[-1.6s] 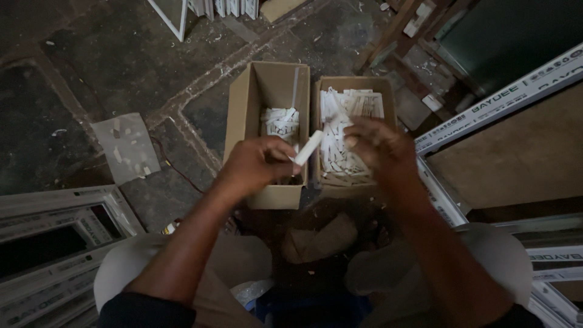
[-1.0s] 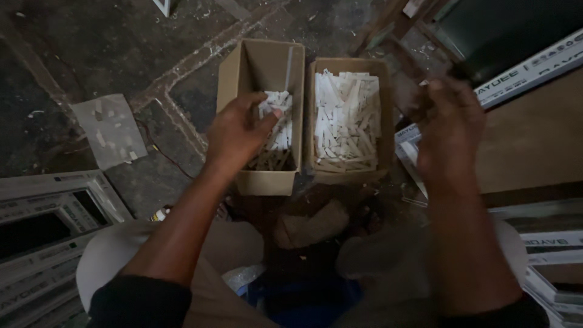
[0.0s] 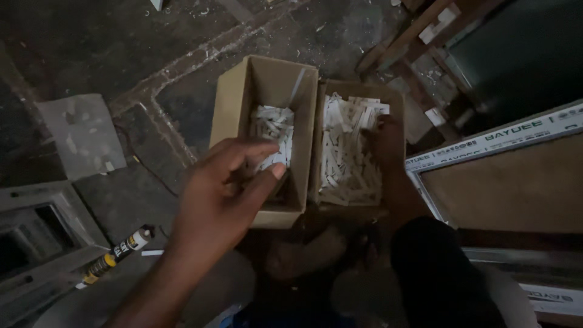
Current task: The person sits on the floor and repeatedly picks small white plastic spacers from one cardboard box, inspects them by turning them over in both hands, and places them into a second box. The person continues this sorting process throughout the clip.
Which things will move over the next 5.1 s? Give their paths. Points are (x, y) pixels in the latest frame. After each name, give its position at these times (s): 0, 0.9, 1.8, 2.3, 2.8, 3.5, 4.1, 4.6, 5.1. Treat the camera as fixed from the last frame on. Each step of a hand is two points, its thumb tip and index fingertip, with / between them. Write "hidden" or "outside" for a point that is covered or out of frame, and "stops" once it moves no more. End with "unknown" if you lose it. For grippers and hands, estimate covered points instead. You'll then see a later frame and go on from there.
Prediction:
white grooved plastic spacer: hidden hidden hidden (400, 95) (405, 198) (332, 159) (335, 172) (341, 180) (350, 215)
off-white plastic spacer: hidden hidden hidden (385, 86) (389, 169) (405, 160) (354, 192) (356, 200) (358, 187)
left hand: (279, 170)/(276, 149) (283, 179)/(280, 159) (305, 184)/(300, 154) (319, 177)/(315, 156) (361, 241)/(366, 215) (324, 188)/(330, 162) (329, 205)/(330, 181) (336, 214)/(337, 184) (343, 227)/(352, 198)
right hand: (362, 129)/(376, 112) (360, 158)/(370, 131) (366, 107)/(370, 91) (382, 89)/(375, 89) (395, 179)/(360, 165) (425, 154)/(392, 148) (358, 191)/(355, 181) (354, 194)/(353, 185) (357, 199)/(362, 174)

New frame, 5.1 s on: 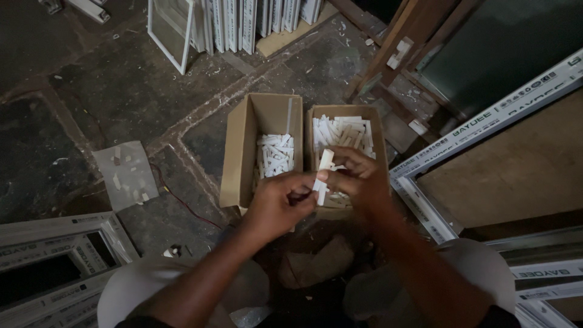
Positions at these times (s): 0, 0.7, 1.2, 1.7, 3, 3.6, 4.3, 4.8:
white grooved plastic spacer: (320, 188) (323, 176) (316, 171) (317, 168) hidden hidden hidden hidden
off-white plastic spacer: (324, 169) (339, 157) (332, 158) (333, 156) hidden hidden hidden hidden
left hand: (316, 197)/(319, 175) (312, 188)/(320, 179) (306, 183)/(314, 176) (306, 180)/(311, 173) (270, 171)/(248, 168) (278, 171)/(264, 161) (280, 172)/(271, 162) (284, 173)/(276, 163)
right hand: (323, 175)/(327, 160) (332, 161)/(341, 161) (349, 151)/(340, 152) (351, 149)/(343, 145) (412, 137)/(409, 136) (347, 194)/(345, 189) (341, 182)/(346, 178) (357, 168)/(361, 164)

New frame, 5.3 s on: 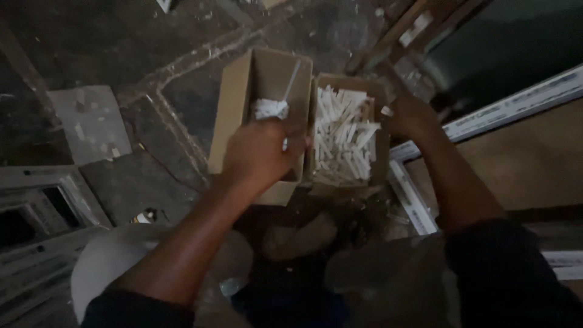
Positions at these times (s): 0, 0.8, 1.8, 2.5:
white grooved plastic spacer: (387, 111) (373, 143) (312, 119) (323, 127)
off-white plastic spacer: hidden (365, 117) (334, 126) (333, 134)
left hand: (306, 143)/(299, 132) (349, 171)/(347, 160) (315, 148)/(310, 134) (322, 155)/(321, 131)
right hand: (382, 123)/(390, 84) (371, 141)/(346, 132) (349, 150)/(342, 127) (339, 149)/(336, 134)

